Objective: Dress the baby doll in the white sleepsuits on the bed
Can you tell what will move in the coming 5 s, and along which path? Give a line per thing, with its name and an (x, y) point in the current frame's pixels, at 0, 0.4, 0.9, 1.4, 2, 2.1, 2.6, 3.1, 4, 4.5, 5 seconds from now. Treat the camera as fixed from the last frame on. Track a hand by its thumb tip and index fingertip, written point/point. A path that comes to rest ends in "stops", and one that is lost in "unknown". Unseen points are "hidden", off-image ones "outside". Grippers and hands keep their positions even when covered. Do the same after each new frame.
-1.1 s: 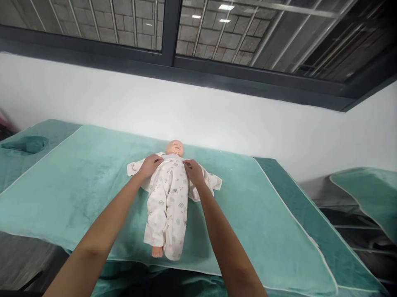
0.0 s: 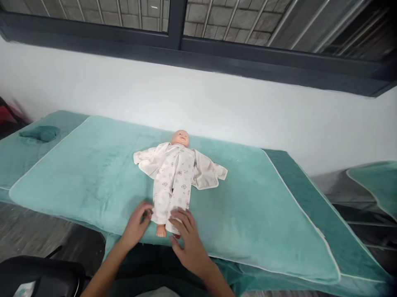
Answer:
white patterned baby pants: (172, 188) (171, 189) (172, 194) (172, 195) (175, 217) stops
white patterned baby top: (200, 167) (200, 167) (200, 167) (200, 167) (200, 167) (200, 167) (200, 167) (200, 167) (201, 177) (193, 173) (182, 174)
left hand: (150, 211)/(153, 208) (154, 224)/(157, 223) (152, 236)/(152, 235) (162, 240)/(166, 239) (160, 183)/(165, 177) (163, 184)/(169, 179) (166, 188)/(170, 183) (163, 183)/(165, 183) (143, 174)/(141, 171) (140, 173)/(139, 174) (152, 175)/(155, 178)
right hand: (177, 234)/(169, 221) (170, 224)/(165, 220) (179, 238)/(180, 225) (183, 246)/(180, 247) (191, 190)/(187, 183) (191, 191)/(187, 187) (190, 194)/(186, 190) (187, 198)/(184, 200) (214, 190)/(217, 186) (202, 179)/(199, 173) (193, 217)/(190, 214)

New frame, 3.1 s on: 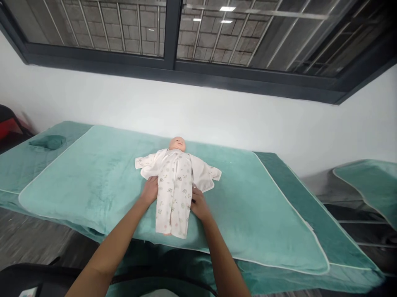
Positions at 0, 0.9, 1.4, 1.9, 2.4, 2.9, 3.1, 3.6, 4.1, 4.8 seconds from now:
white patterned baby top: (198, 171) (196, 175) (190, 172) (180, 173) (177, 171) (177, 171) (175, 171) (176, 172) stops
left hand: (163, 184)/(165, 184) (144, 176)/(143, 174) (142, 175)/(141, 176) (153, 175)/(155, 178) (161, 203)/(163, 193) (162, 164)/(164, 163) (170, 153)/(170, 154) (173, 153)/(173, 154) (180, 152)/(182, 152) (179, 153)/(179, 152)
right hand: (186, 196)/(183, 198) (210, 189)/(213, 185) (197, 177)/(195, 172) (191, 211)/(189, 209) (202, 221)/(200, 220) (195, 180)/(194, 184) (182, 156)/(183, 158) (183, 152)/(182, 155) (183, 154)/(181, 155) (177, 157)/(178, 156)

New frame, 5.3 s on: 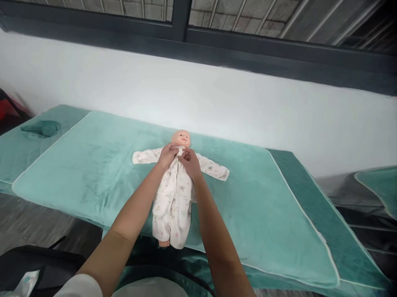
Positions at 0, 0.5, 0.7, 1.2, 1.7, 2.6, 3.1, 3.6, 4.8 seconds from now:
left hand: (179, 151)/(180, 146) (176, 154)/(178, 153) (174, 157)/(177, 157) (178, 162)/(178, 162) (180, 160)/(180, 162) (180, 161)/(180, 165) (178, 164)/(180, 164) (178, 164)/(180, 164) (177, 161)/(178, 160)
right hand: (179, 157)/(182, 151) (178, 162)/(182, 162) (179, 162)/(182, 164) (181, 159)/(182, 161) (185, 162)/(183, 161) (180, 166)/(178, 162) (183, 168)/(184, 161) (181, 167)/(182, 161) (182, 167)/(182, 163)

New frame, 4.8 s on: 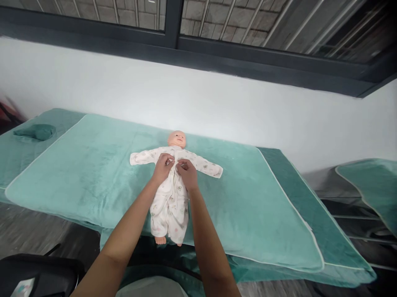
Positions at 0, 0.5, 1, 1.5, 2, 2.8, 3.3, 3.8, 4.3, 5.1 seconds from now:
left hand: (174, 161)/(175, 160) (170, 175)/(172, 175) (171, 173)/(171, 175) (173, 174)/(172, 178) (173, 175)/(172, 179) (171, 177)/(168, 183) (137, 163)/(134, 154) (124, 158)/(126, 154) (125, 157)/(123, 154) (149, 227)/(153, 220)
right hand: (178, 166)/(178, 163) (176, 187)/(180, 182) (178, 176)/(177, 178) (176, 179)/(176, 175) (175, 181)/(176, 175) (174, 183)/(176, 175) (217, 170)/(221, 169) (221, 164)/(220, 164) (224, 168)/(222, 162) (180, 250)/(180, 236)

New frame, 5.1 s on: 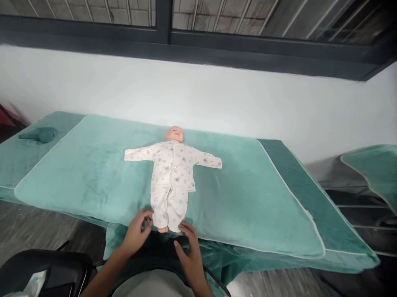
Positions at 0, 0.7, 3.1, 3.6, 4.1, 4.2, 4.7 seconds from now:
white patterned baby pants: (169, 206) (169, 207) (168, 196) stops
crumpled white sleepsuit with green print: hidden hidden hidden hidden (51, 215) (97, 190) (161, 199)
left hand: (150, 220)/(154, 214) (151, 235)/(159, 229) (87, 232)/(88, 226) unknown
right hand: (179, 240)/(179, 227) (169, 238)/(158, 230) (199, 196)/(199, 193) (196, 197)/(194, 194) (197, 197)/(197, 192) (200, 198)/(201, 193) (159, 208)/(172, 180)

